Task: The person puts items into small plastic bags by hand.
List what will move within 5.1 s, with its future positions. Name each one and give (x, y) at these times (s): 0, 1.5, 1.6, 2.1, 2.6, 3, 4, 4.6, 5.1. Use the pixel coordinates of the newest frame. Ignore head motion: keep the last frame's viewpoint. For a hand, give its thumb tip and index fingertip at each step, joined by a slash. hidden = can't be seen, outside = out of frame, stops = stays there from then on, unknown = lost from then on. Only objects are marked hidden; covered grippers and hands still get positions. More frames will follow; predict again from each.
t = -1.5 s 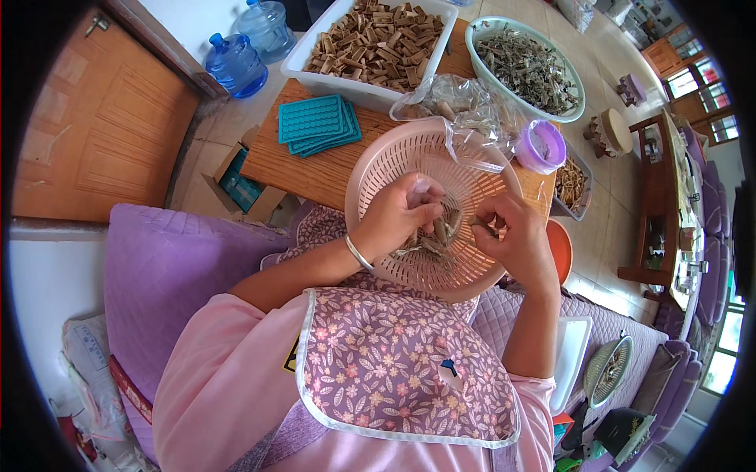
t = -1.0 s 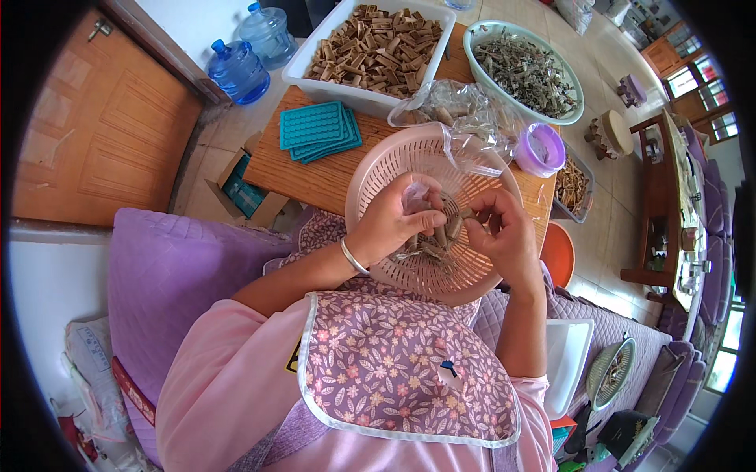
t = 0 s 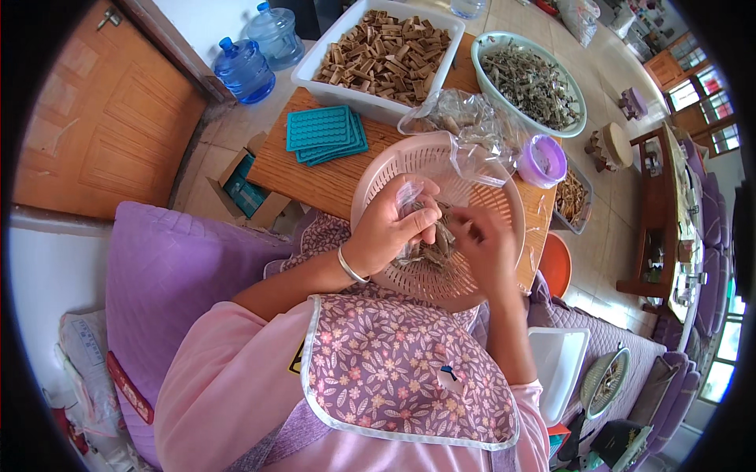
bundle of small clear plastic bags: (408, 203) (406, 207) (411, 208) (424, 215) (438, 221) (430, 211) (431, 225) (417, 213) (414, 209)
small clear plastic bag: hidden (449, 200) (451, 201) (441, 199) (449, 215) (448, 212) (440, 223) (441, 233) (438, 235)
brown paper tag with string: hidden (450, 229) (453, 228) (460, 206) (456, 211) hidden hidden (438, 224) (439, 233)
left hand: (435, 214)/(434, 193) (436, 221)/(430, 208) (439, 221)/(433, 208) (426, 231)/(426, 221) (440, 221)/(447, 194) (447, 231)/(451, 189) (445, 250)/(447, 185) (443, 238)/(437, 199) (443, 231)/(440, 204)
right hand: (451, 236)/(456, 218) (457, 245)/(466, 230) (456, 244)/(467, 231) (469, 229)/(472, 217) (471, 229)/(472, 212) (462, 219)/(462, 206) (502, 212)/(508, 206) (457, 229)/(464, 224) (460, 229)/(471, 226)

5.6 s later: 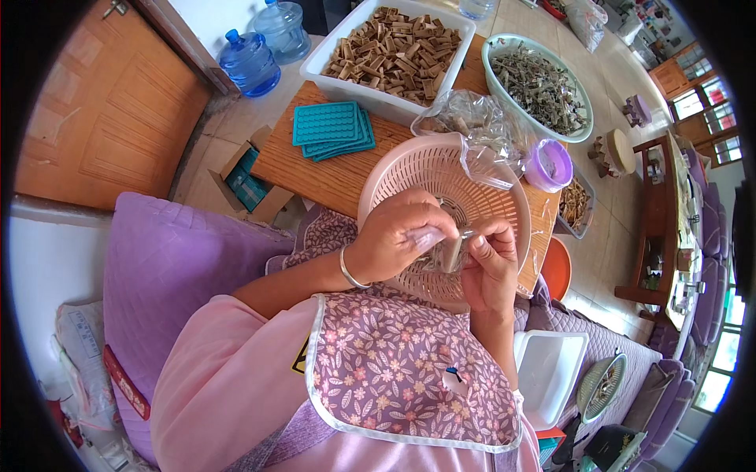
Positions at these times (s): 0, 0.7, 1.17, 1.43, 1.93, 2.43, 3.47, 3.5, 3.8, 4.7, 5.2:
bundle of small clear plastic bags: (424, 237) (454, 169) (489, 93) (491, 97) (469, 97) (409, 141) (439, 220) (440, 216) (420, 206) (439, 212) (417, 196)
small clear plastic bag: (451, 251) (501, 232) (504, 146) hidden hidden hidden hidden hidden hidden hidden hidden
small clear plastic bag: hidden hidden hidden hidden hidden hidden (460, 231) (462, 227) (472, 215) (468, 206) (447, 191)
brown paper tag with string: (450, 254) (499, 232) hidden hidden hidden hidden hidden hidden hidden hidden hidden
left hand: (441, 234)/(450, 230) (449, 174)/(462, 175) (482, 89)/(483, 85) (488, 93)/(496, 81) (464, 99)/(480, 93) (439, 152)/(445, 136) (454, 212)/(465, 194) (451, 208)/(462, 192) (424, 208)/(443, 200) (443, 213)/(448, 205) (425, 198)/(428, 199)
right hand: (476, 238)/(485, 230) (508, 227)/(519, 221) (517, 145)/(516, 137) (488, 144)/(480, 140) (521, 136)/(514, 126) (489, 133)/(477, 113) (471, 236)/(477, 232) (473, 234)/(479, 230) (483, 225)/(500, 220) (485, 218)/(495, 209) (478, 234)/(473, 229)

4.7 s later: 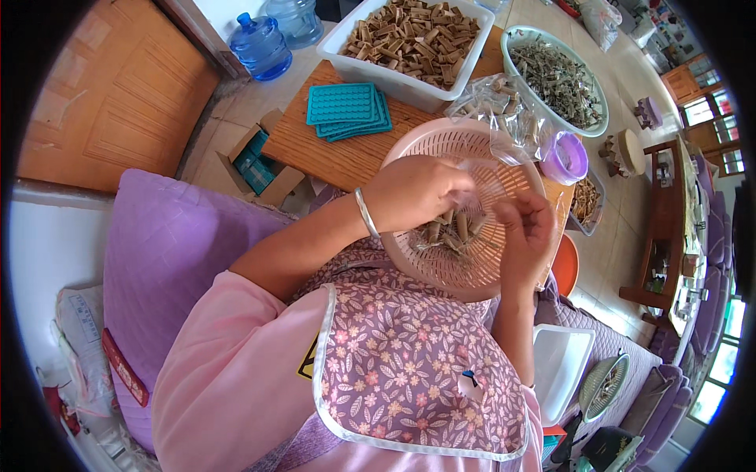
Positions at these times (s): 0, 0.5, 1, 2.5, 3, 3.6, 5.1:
bundle of small clear plastic bags: (458, 196) (436, 179) (452, 168) (474, 150) (462, 154) (466, 171) (484, 207)
small clear plastic bag: (488, 191) (467, 175) (484, 176) (504, 142) (485, 140) (494, 159) (489, 204)
brown paper tag with string: hidden hidden (498, 196) (518, 233) (482, 229) (518, 198) (501, 197)
left hand: (463, 196)/(467, 189) (444, 181)/(447, 182) (468, 173)/(465, 163) (508, 167)/(500, 146) (493, 172)/(482, 153) (474, 179)/(470, 160) (485, 210)/(488, 182)
right hand: (504, 205)/(514, 196) (494, 223)/(488, 217) (507, 213)/(511, 196) (511, 252)/(524, 221) (493, 236)/(504, 212) (522, 220)/(536, 211) (514, 215)/(516, 197)

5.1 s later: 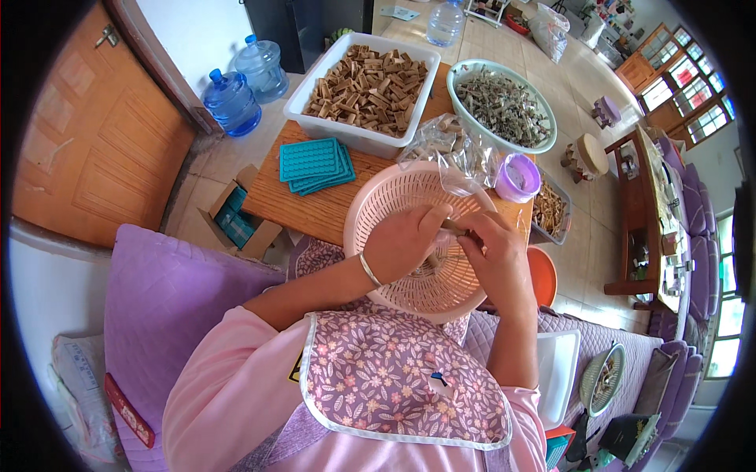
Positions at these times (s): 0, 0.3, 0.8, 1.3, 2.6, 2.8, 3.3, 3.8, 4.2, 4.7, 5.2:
bundle of small clear plastic bags: (442, 237) (436, 240) (428, 232) (420, 232) (411, 228) (411, 230) (406, 260) (406, 243) (393, 233) (409, 237) (410, 245)
small clear plastic bag: (446, 234) (445, 241) (438, 239) (434, 248) (431, 250) (434, 253) (440, 268) (476, 211) hidden hidden hidden
brown paper tag with string: (454, 227) hidden hidden hidden (428, 257) (428, 257) (441, 268) (475, 212) hidden hidden hidden
left hand: (443, 240)/(443, 215) (443, 248)/(445, 217) (436, 251)/(446, 203) (437, 259)/(434, 187) (435, 245)/(432, 234) (433, 245)/(431, 236) (419, 259)/(435, 259) (406, 240)/(431, 229) (411, 230)/(426, 222) (427, 228)/(437, 212) (427, 235)/(438, 219)
right hand: (468, 240)/(466, 224) (456, 238)/(456, 225) (459, 229)/(460, 215) (454, 236)/(455, 225) (451, 249)/(461, 240) (450, 250)/(458, 244) (461, 252)/(466, 243) (495, 211)/(491, 205) (482, 172)/(480, 158) (423, 249)/(429, 246) (440, 245)/(433, 245)

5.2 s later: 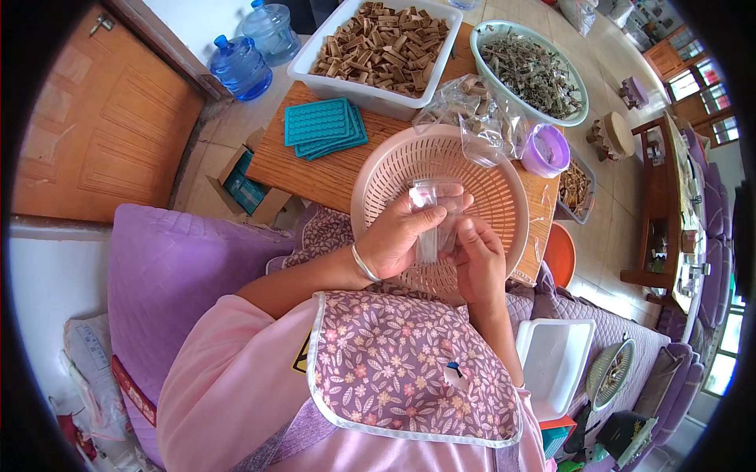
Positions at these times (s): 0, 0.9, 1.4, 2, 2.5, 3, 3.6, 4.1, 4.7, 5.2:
bundle of small clear plastic bags: (425, 219) (428, 215) (422, 195) (420, 195) (414, 204) (407, 187) (420, 201) hidden hidden (440, 215)
small clear plastic bag: (448, 221) (452, 205) (454, 176) (449, 170) (453, 177) (447, 171) (458, 189) (442, 192) (453, 208) (453, 216)
brown paper tag with string: hidden hidden hidden (489, 190) (498, 212) (491, 217) (447, 222) (460, 196) (459, 208) (456, 220)
left hand: (444, 210)/(457, 191) (435, 220)/(446, 208) (432, 198)/(435, 190) (439, 203)/(436, 190) (441, 195)/(441, 188) (436, 201)/(430, 185) (439, 220)/(439, 205) (434, 224)/(433, 217) (447, 221)/(456, 193) (455, 238)/(458, 195)
right hand: (458, 222)/(450, 221) (462, 224)/(470, 220) (455, 238)/(463, 225) (486, 215)/(489, 203) (493, 228)/(496, 213) (484, 227)/(489, 214) (463, 232)/(463, 222) (471, 221)/(477, 211) (475, 227)/(472, 215) (471, 223)/(472, 206)

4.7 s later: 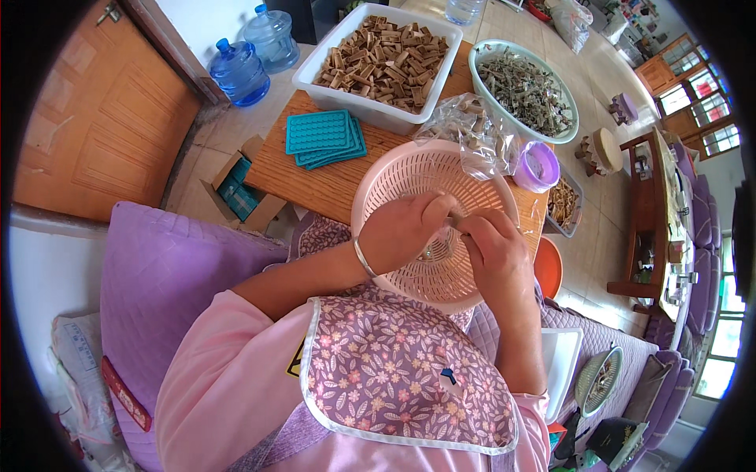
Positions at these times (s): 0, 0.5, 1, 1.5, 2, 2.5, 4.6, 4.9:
bundle of small clear plastic bags: hidden (437, 226) (436, 230) (424, 232) (424, 229) (426, 227) (423, 257) (419, 213)
small clear plastic bag: (450, 219) (450, 227) (446, 234) (448, 247) (449, 254) (444, 242) (456, 260) (502, 187)
brown paper tag with string: (456, 219) (453, 230) (450, 240) (447, 249) (447, 256) (444, 248) (456, 262) (501, 188)
left hand: (443, 232)/(453, 205) (451, 248)/(455, 207) (441, 250)/(455, 205) (439, 250)/(463, 229) (443, 246)/(454, 235) (447, 249)/(459, 208) (427, 256)/(441, 251) (428, 214)/(436, 208)
right hand: (471, 237)/(469, 225) (467, 233)/(468, 217) (468, 221)/(477, 209) (474, 223)/(477, 211) (479, 226)/(479, 218) (474, 230)/(479, 222) (479, 241)/(483, 237) (502, 192)/(509, 187)

